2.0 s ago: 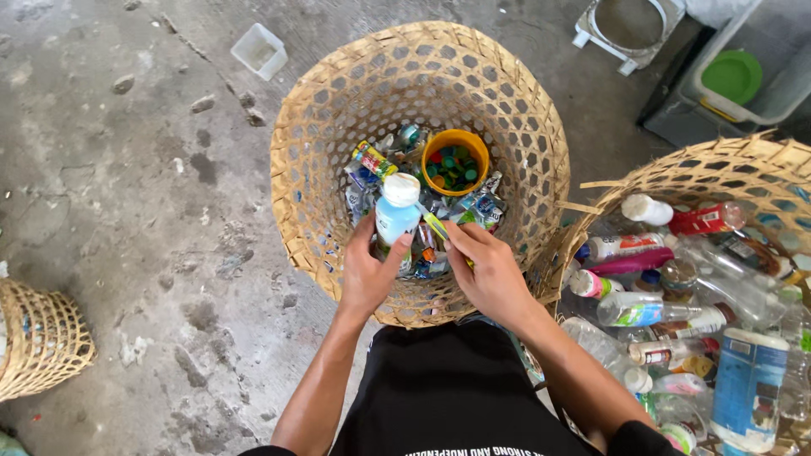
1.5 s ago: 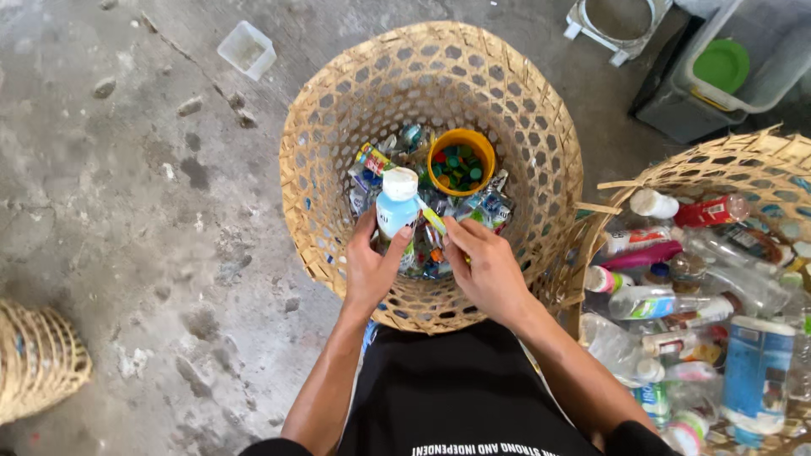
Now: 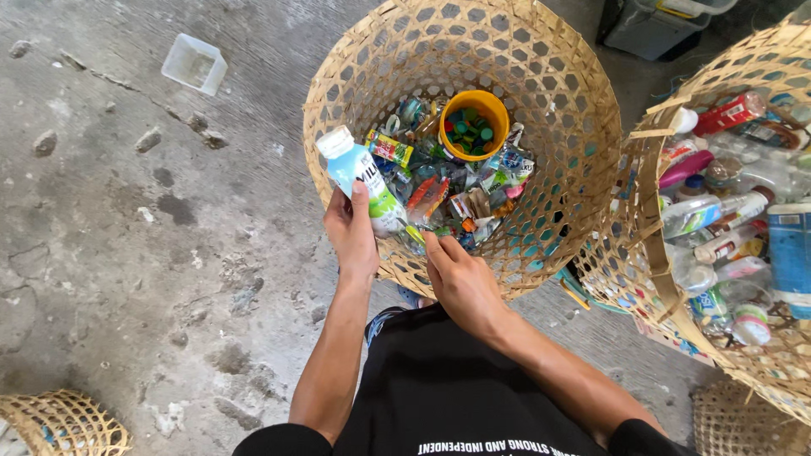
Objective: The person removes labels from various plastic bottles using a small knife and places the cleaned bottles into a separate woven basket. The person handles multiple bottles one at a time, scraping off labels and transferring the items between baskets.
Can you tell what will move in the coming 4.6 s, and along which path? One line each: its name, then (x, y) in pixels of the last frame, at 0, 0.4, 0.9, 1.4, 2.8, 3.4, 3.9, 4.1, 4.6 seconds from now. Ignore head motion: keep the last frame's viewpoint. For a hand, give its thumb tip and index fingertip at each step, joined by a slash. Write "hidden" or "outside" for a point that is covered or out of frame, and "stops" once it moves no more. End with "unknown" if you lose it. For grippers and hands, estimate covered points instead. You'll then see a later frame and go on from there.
small white plastic milk bottle: (365, 185) (361, 180) (401, 207) (400, 211) (420, 228) (418, 232) (421, 234) (414, 232) (416, 239)
yellow utility knife: (417, 237) (454, 238) (441, 241) (432, 238) (466, 221) (486, 219) (472, 229) (502, 222) (507, 235)
blue and green milk label with black inside: (366, 186) (367, 178) (407, 201) (405, 205) (419, 225) (439, 222) (437, 233) (451, 228) (456, 239)
white bottle cap: (335, 142) (328, 133) (375, 162) (372, 168) (405, 178) (406, 180) (417, 190) (411, 186) (416, 195)
left hand: (358, 185)/(361, 173) (349, 184)/(358, 171) (389, 213)/(397, 189) (388, 214)/(397, 193) (409, 224)/(419, 210) (391, 219)/(418, 213) (433, 242)/(414, 211) (411, 231)/(404, 212) (415, 240)/(411, 220)
right hand: (428, 262)/(425, 236) (443, 245)/(444, 224) (423, 258)/(422, 220) (431, 252)/(429, 214) (445, 225)/(446, 226) (472, 216)/(466, 225) (459, 235)/(460, 236) (483, 224)/(482, 230) (491, 236)/(489, 241)

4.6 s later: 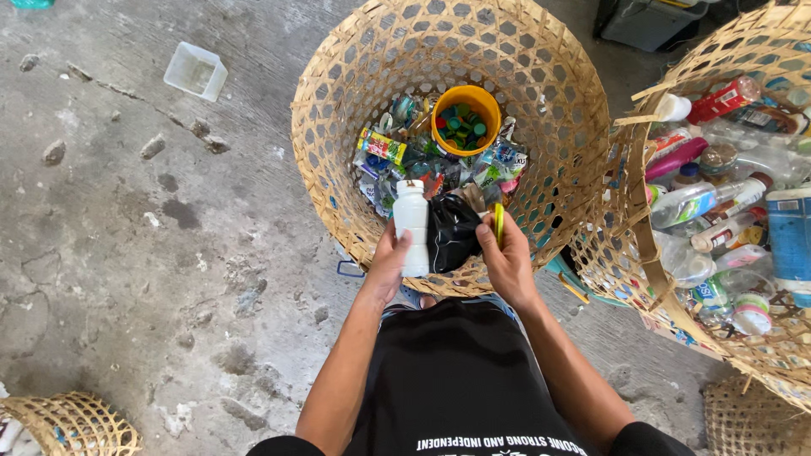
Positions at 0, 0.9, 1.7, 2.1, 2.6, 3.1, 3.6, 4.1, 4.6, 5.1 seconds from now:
small white plastic milk bottle: (411, 232) (418, 246) (427, 236) (447, 216) (458, 198) (437, 222) (421, 202) (407, 197) (416, 235) (470, 251)
yellow utility knife: (499, 224) (486, 223) (475, 211) (498, 200) (514, 180) (495, 192) (519, 123) (473, 180) (458, 253) (514, 277)
white bottle cap: (409, 187) (435, 226) (463, 225) (482, 211) (502, 186) (490, 188) (496, 120) (474, 141) stops
left hand: (408, 232)/(405, 213) (422, 272)/(400, 229) (420, 258)/(424, 216) (435, 233)/(451, 193) (452, 216)/(462, 181) (426, 204)/(440, 233) (415, 202)/(424, 197) (413, 212)/(401, 193) (428, 253)/(402, 207) (469, 258)/(462, 217)
right hand: (483, 226)/(481, 231) (470, 227)/(466, 215) (456, 223)/(457, 226) (480, 210)/(472, 216) (496, 198)/(494, 195) (501, 209)/(487, 185) (499, 121)/(497, 129) (464, 185)/(451, 195) (454, 241)/(440, 256) (492, 282)/(488, 251)

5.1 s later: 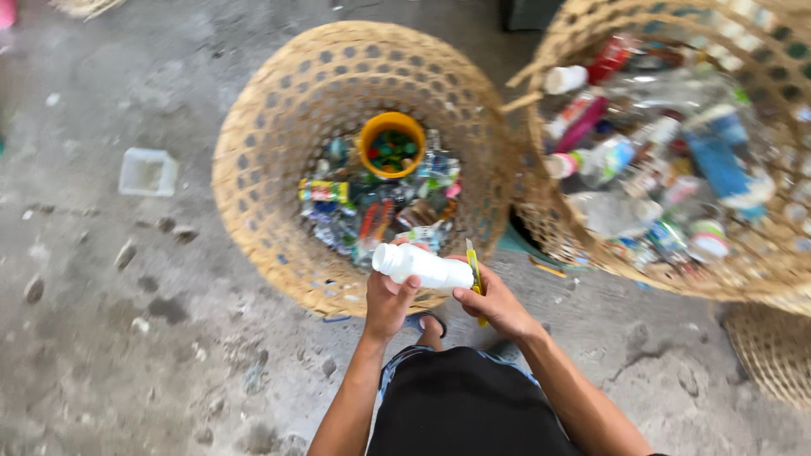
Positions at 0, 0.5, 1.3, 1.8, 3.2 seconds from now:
small white plastic milk bottle: (423, 267) (589, 298) outside outside outside
yellow utility knife: (475, 279) (632, 323) outside outside outside
left hand: (418, 276)/(406, 238) (599, 306)/(581, 267) outside/(810, 326) outside outside
right hand: (453, 290)/(446, 261) (614, 327)/(601, 303) outside/(798, 375) outside outside

